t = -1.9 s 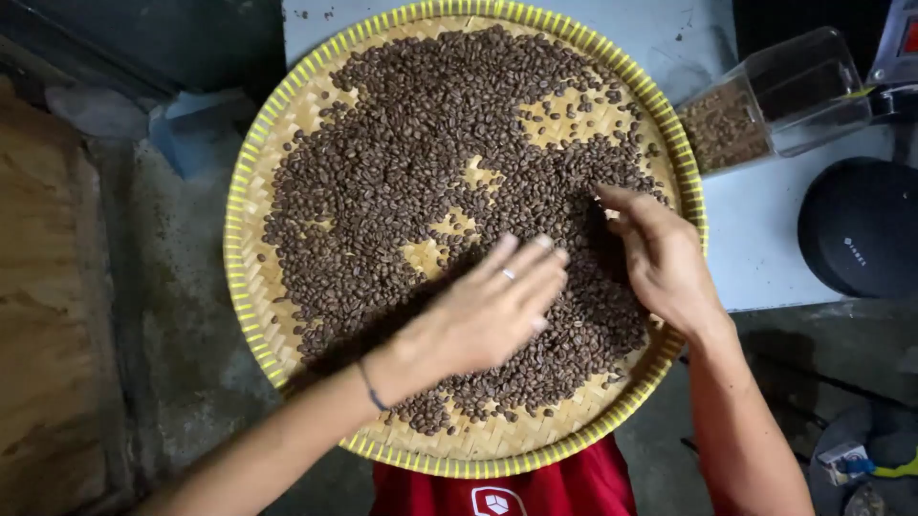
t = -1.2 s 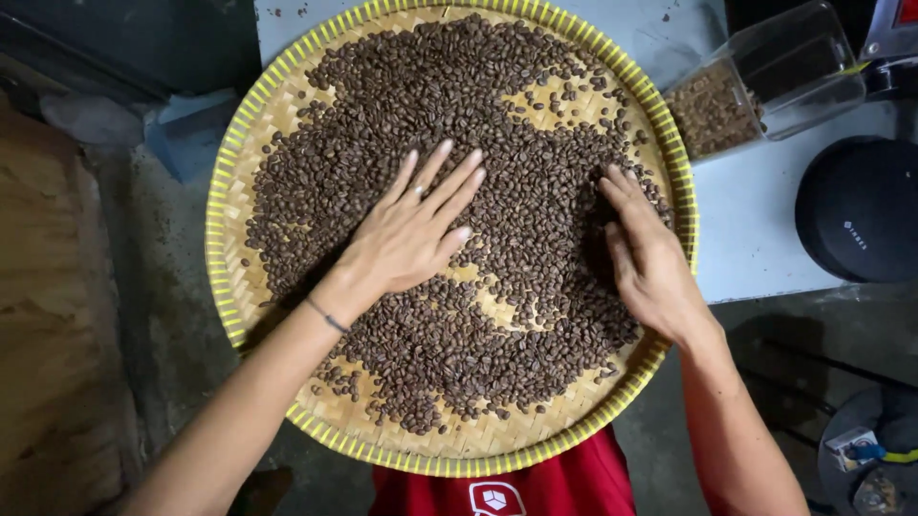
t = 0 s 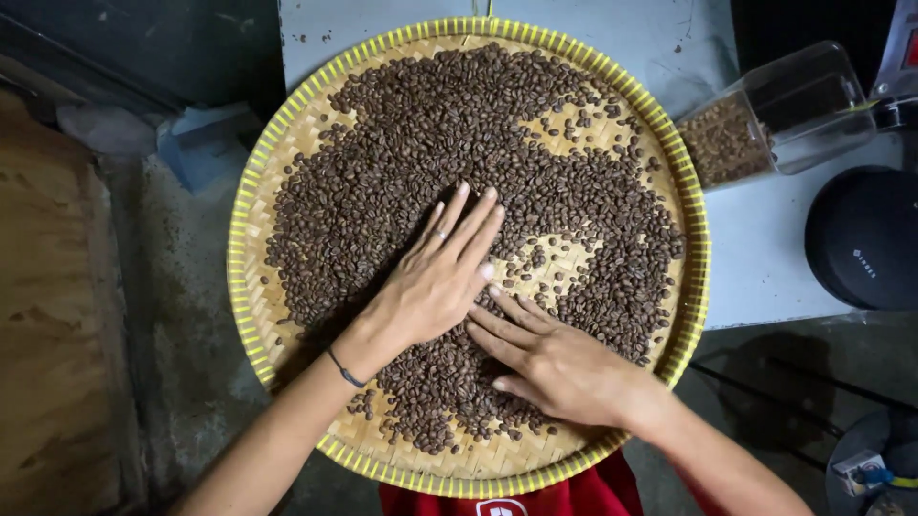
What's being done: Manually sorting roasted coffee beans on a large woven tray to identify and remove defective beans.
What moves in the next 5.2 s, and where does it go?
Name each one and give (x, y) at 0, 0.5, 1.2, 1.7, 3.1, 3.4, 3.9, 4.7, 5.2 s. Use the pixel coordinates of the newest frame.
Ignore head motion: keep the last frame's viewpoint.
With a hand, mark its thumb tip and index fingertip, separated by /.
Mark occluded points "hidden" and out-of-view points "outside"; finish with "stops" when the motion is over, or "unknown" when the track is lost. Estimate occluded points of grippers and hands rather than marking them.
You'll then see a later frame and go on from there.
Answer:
left hand: (491, 266)/(500, 207) (492, 280)/(514, 229) (501, 257)/(512, 242) (519, 242)/(517, 238) (445, 180)/(460, 175) (480, 199)/(491, 191) (479, 201)/(480, 195) (442, 181)/(461, 180) (465, 224)/(480, 227)
right hand: (491, 391)/(467, 328) (545, 257)/(549, 194) (546, 251)/(543, 224) (564, 248)/(570, 208) (560, 197)/(534, 191) (505, 214)/(500, 198) (550, 178)/(543, 171) (543, 209)/(545, 229) (547, 204)/(549, 188)

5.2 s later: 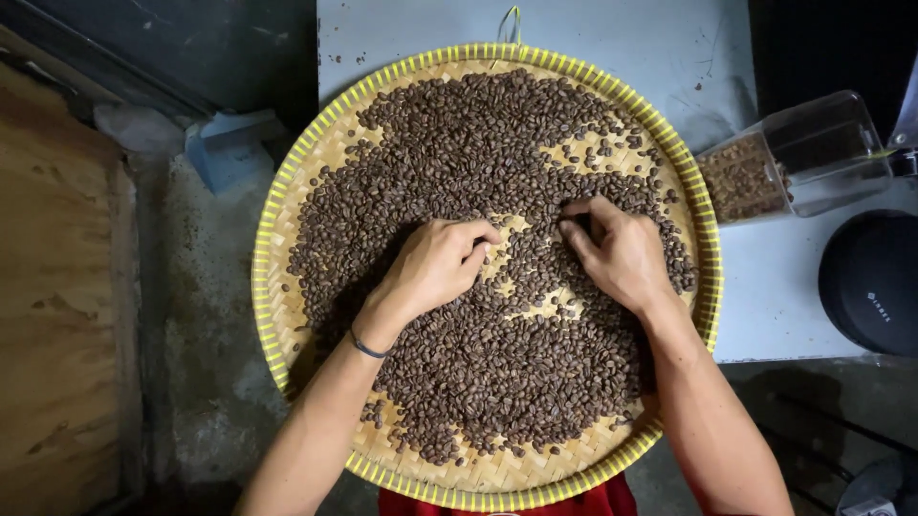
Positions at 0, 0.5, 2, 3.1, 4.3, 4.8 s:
left hand: (482, 248)/(497, 252) (505, 235)/(517, 224) (470, 273)/(477, 271) (474, 312)/(474, 314) (474, 316)/(483, 315) (476, 268)/(473, 280)
right hand: (563, 233)/(566, 217) (578, 220)/(572, 206) (533, 262)/(520, 248) (572, 258)/(572, 253) (588, 267)/(581, 270) (595, 280)/(586, 278)

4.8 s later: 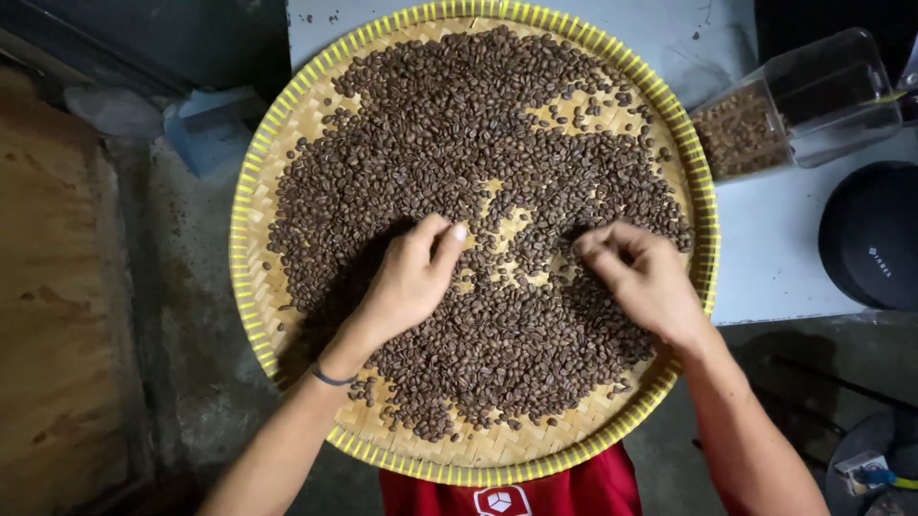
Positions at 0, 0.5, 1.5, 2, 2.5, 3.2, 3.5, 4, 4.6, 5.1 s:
left hand: (459, 237)/(457, 250) (482, 257)/(492, 264) (567, 277)/(568, 279) (508, 217)/(517, 240) (506, 321)/(508, 314) (485, 297)/(495, 296) (479, 289)/(486, 286) (482, 285)/(491, 284) (508, 232)/(540, 252) (500, 246)/(531, 246)
right hand: (583, 245)/(575, 243) (561, 285)/(550, 275) (629, 257)/(603, 254) (563, 291)/(554, 290) (552, 301)/(538, 294) (553, 302)/(545, 289) (543, 300)/(543, 291) (532, 292)/(530, 280) (537, 269)/(530, 274) (501, 313)/(514, 307)

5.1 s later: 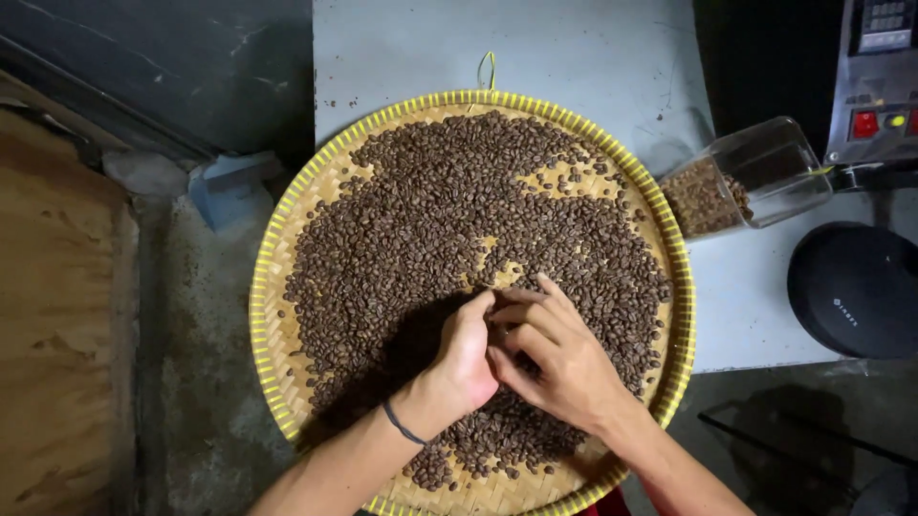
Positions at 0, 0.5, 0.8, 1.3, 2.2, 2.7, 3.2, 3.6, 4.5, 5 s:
left hand: (492, 295)/(521, 295) (597, 339)/(587, 277) (617, 334)/(621, 277) (542, 347)/(540, 295) (459, 353)/(406, 296) (451, 325)/(446, 271) (450, 417)/(468, 433) (425, 337)/(441, 339) (428, 377)/(443, 383) (434, 385)/(454, 380)
right hand: (493, 355)/(504, 349) (558, 275)/(514, 281) (597, 260)/(606, 284) (854, 115)/(793, 132) (495, 343)/(527, 281) (509, 434)/(478, 403) (539, 381)/(508, 379) (544, 289)/(532, 263) (523, 402)/(488, 397) (521, 429)/(482, 419)

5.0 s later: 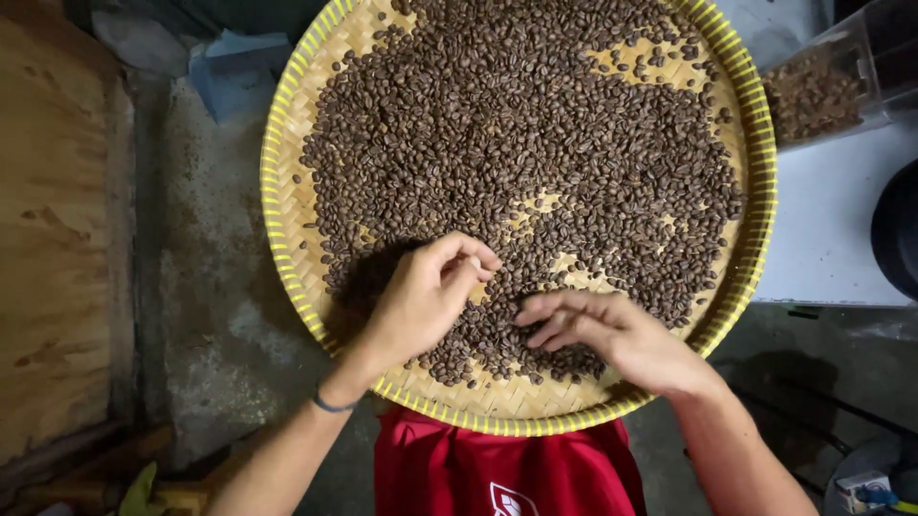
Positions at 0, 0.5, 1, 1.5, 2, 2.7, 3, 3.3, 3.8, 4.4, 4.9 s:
left hand: (474, 265)/(496, 264) (528, 342)/(505, 266) (533, 341)/(527, 284) (465, 264)/(483, 265) (498, 271)/(505, 271) (495, 238)/(499, 239) (468, 214)/(476, 216) (450, 210)/(468, 214) (442, 258)/(447, 253) (443, 256)/(443, 259) (475, 236)/(491, 247)
right hand: (566, 323)/(520, 311) (535, 317)/(547, 248) (575, 279)/(562, 252) (534, 270)/(535, 254) (589, 235)/(589, 239) (542, 289)/(534, 278) (534, 289)/(531, 278) (561, 265)/(551, 263) (605, 267)/(581, 258) (574, 284)/(557, 277) (556, 292)/(552, 282)

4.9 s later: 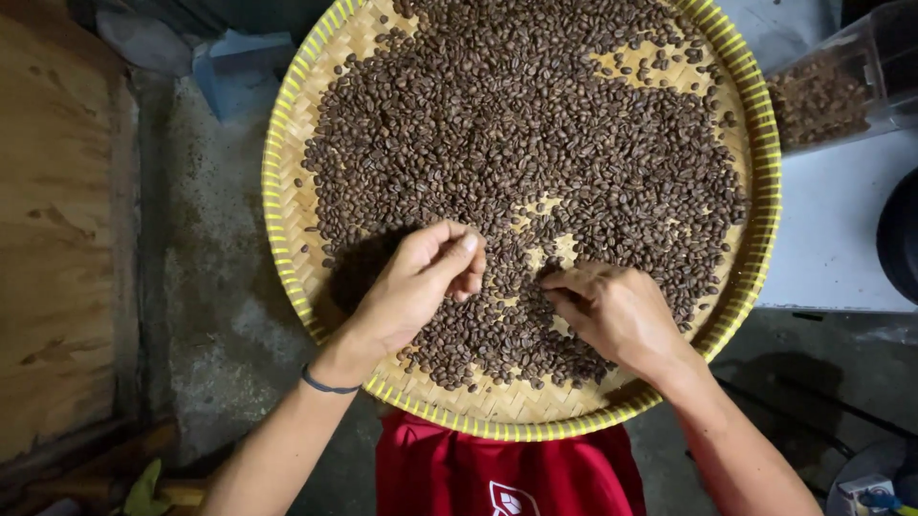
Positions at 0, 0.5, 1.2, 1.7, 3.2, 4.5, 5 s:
left hand: (473, 239)/(489, 250) (540, 289)/(548, 289) (531, 291)/(529, 290) (513, 224)/(523, 250) (534, 309)/(541, 313) (525, 321)/(527, 325) (523, 281)/(523, 289)
right hand: (555, 294)/(550, 284) (619, 265)/(605, 258) (587, 293)/(572, 284) (565, 294)/(560, 290) (597, 319)/(579, 306) (608, 305)/(608, 313) (580, 346)/(566, 341)

